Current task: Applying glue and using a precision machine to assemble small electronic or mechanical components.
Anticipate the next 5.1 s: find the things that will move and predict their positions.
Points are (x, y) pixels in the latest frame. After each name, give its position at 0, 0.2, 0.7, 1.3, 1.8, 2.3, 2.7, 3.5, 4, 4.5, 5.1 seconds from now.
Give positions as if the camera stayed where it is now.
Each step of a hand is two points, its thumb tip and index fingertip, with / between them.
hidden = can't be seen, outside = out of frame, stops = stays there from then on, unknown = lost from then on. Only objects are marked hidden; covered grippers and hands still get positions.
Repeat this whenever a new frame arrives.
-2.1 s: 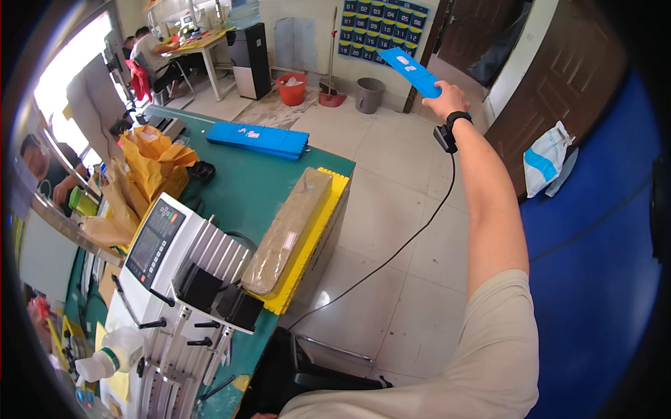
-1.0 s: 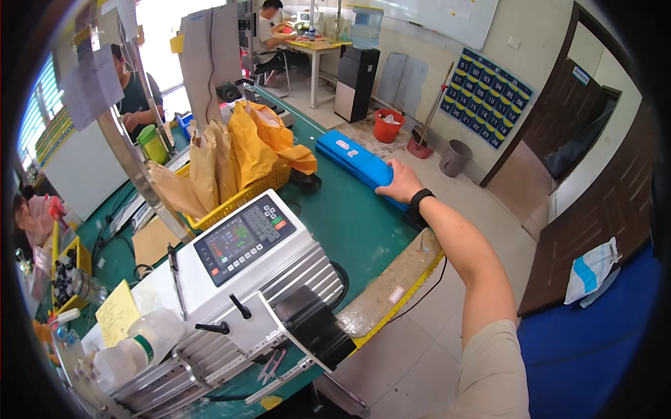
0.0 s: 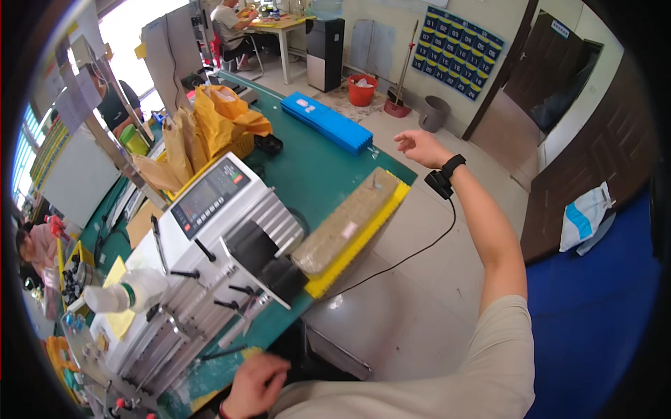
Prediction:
left hand: (285, 376)/(286, 369) (309, 324)/(291, 304) (327, 289)/(297, 268) (313, 280)/(286, 260) (319, 288)/(296, 265) (286, 398)/(284, 386) (258, 410)/(252, 405) (225, 371)/(231, 365) (253, 357)/(266, 339) outside outside
right hand: (407, 154)/(396, 140) (416, 188)/(396, 162) (399, 195)/(383, 169) (406, 210)/(409, 204) (404, 202)/(406, 201) (557, 269)/(554, 267) (279, 406)/(279, 403) (235, 357)/(239, 357) (274, 330)/(279, 335) (254, 328)/(254, 335) (240, 338)/(241, 342)

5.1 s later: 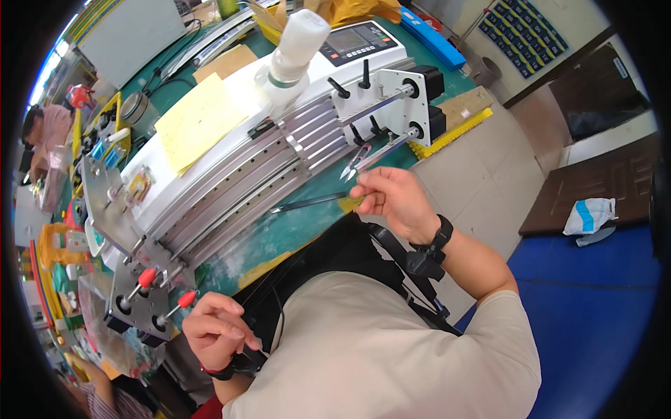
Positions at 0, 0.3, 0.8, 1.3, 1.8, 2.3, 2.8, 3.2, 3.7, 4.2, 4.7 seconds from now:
left hand: (236, 330)/(236, 331) (214, 293)/(210, 291) (210, 296)/(194, 289) (209, 287)/(201, 281) (222, 302)/(220, 306) (224, 297)/(224, 299) (317, 277)/(315, 272) (323, 270)/(321, 265) (324, 268)/(322, 264) (332, 268)/(330, 265) (385, 261)/(383, 250)
right hand: (362, 178)/(357, 184) (327, 246)/(320, 243) (207, 276)/(198, 270) (241, 277)/(258, 270) (229, 276)/(231, 274) (317, 247)/(319, 255) (485, 130)/(488, 128) (480, 129)/(483, 128) (480, 128)/(482, 128) (512, 156)/(509, 156) (544, 206)/(544, 200)

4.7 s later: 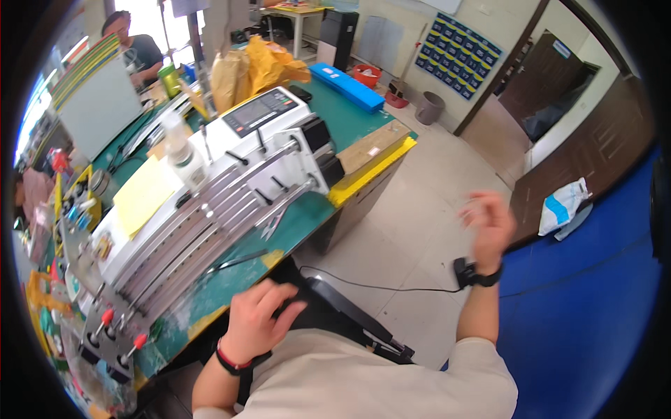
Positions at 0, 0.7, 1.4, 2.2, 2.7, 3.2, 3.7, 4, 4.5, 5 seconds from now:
left hand: (301, 306)/(293, 296) (257, 251)/(259, 248) (230, 221)/(252, 207) (129, 311)/(120, 304) (114, 306)/(102, 300) (134, 304)/(113, 293) (132, 304)/(117, 298) (125, 326)/(122, 327) (229, 361)/(217, 317) (249, 354)/(222, 308)
right hand: (476, 217)/(474, 211) (262, 243)/(266, 243) (311, 202)/(307, 213) (228, 249)/(229, 256) (119, 292)/(109, 278) (141, 305)/(134, 298) (126, 294)/(129, 288) (165, 344)/(164, 337) (230, 368)/(226, 364) (240, 346)/(258, 343)

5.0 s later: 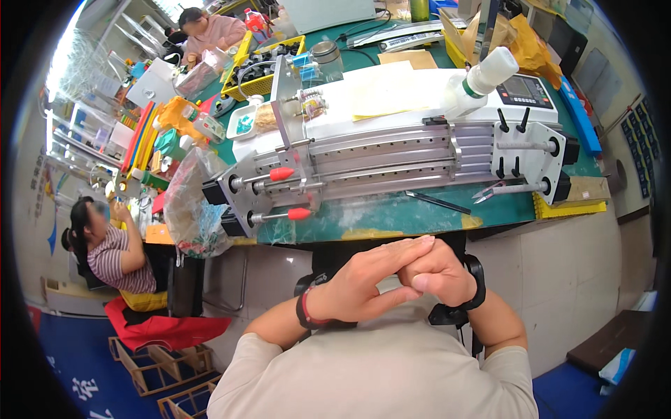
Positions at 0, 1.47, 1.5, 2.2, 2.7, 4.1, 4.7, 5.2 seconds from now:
small white glue bottle: (493, 71) (493, 71) (493, 71) (304, 136) (292, 134) (331, 192) (333, 192) (434, 120)
left hand: (412, 292)/(430, 241) (287, 238)/(283, 228) (277, 226)/(268, 216) (297, 205)/(292, 199) (310, 218)/(305, 213) (297, 230)/(293, 227) (328, 251)/(326, 246) (327, 248)/(326, 243)
right hand: (416, 283)/(427, 288) (501, 128)/(511, 115) (518, 95)/(529, 81) (308, 153)/(319, 138) (281, 148)/(299, 139) (312, 199)/(324, 191) (310, 198)/(325, 190) (440, 114)/(445, 105)

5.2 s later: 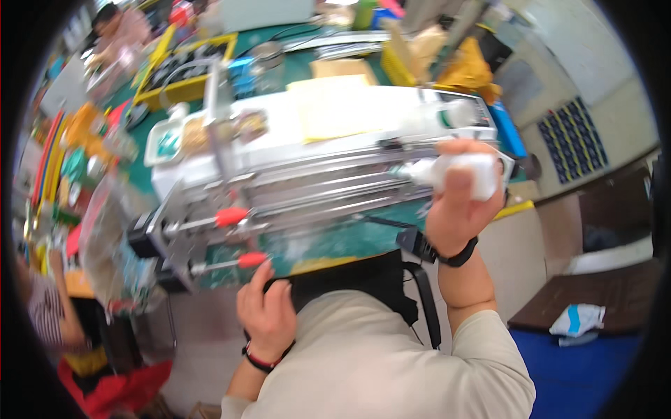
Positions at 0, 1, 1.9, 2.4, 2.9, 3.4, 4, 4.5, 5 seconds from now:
small white glue bottle: (461, 175) (478, 108) stops
black craft knife: (382, 227) (374, 223) (333, 275) (314, 285) (385, 281) (376, 240) (328, 229) (385, 269) (391, 219)
left hand: (282, 286)/(282, 283) (280, 265)/(281, 255) (263, 260)/(269, 250) (261, 254)/(266, 248) (124, 281)/(112, 256) (255, 243)/(268, 235) (242, 210)/(250, 202) (240, 210)/(251, 201) (248, 322)/(241, 293)
right hand: (456, 162)/(447, 145) (385, 235)/(378, 227) (315, 275)/(308, 261) (301, 283)/(292, 275) (373, 290)/(364, 278) (365, 250)/(347, 229) (302, 233)/(291, 215) (375, 281)/(356, 260) (472, 211)/(462, 215)

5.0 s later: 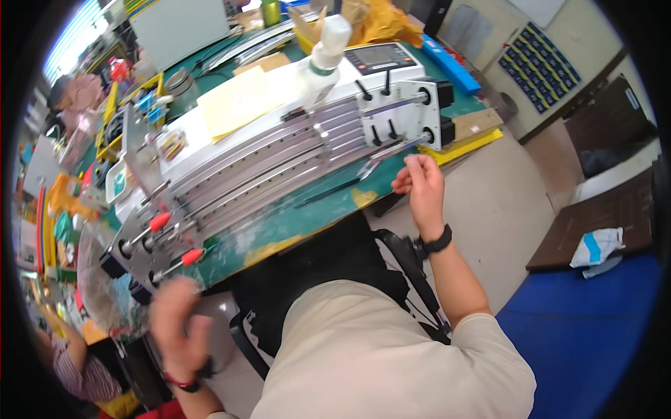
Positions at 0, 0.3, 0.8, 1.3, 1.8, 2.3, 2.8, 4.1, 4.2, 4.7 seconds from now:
left hand: (204, 316)/(192, 290) (321, 279)/(326, 270) (313, 266)/(316, 256) (317, 267)/(322, 257) (209, 296)/(221, 259) (225, 265)/(224, 241) (320, 259)/(326, 238) (416, 204)/(413, 161) (417, 203)/(415, 160) (421, 199)/(421, 158)
right hand: (411, 155)/(404, 163) (403, 140)/(410, 157) (408, 146)/(407, 151) (386, 170)/(382, 174) (331, 224)/(332, 229) (336, 218)/(339, 222) (336, 248)/(339, 246) (491, 155)/(495, 153) (487, 154)/(491, 152) (490, 147)/(492, 147)

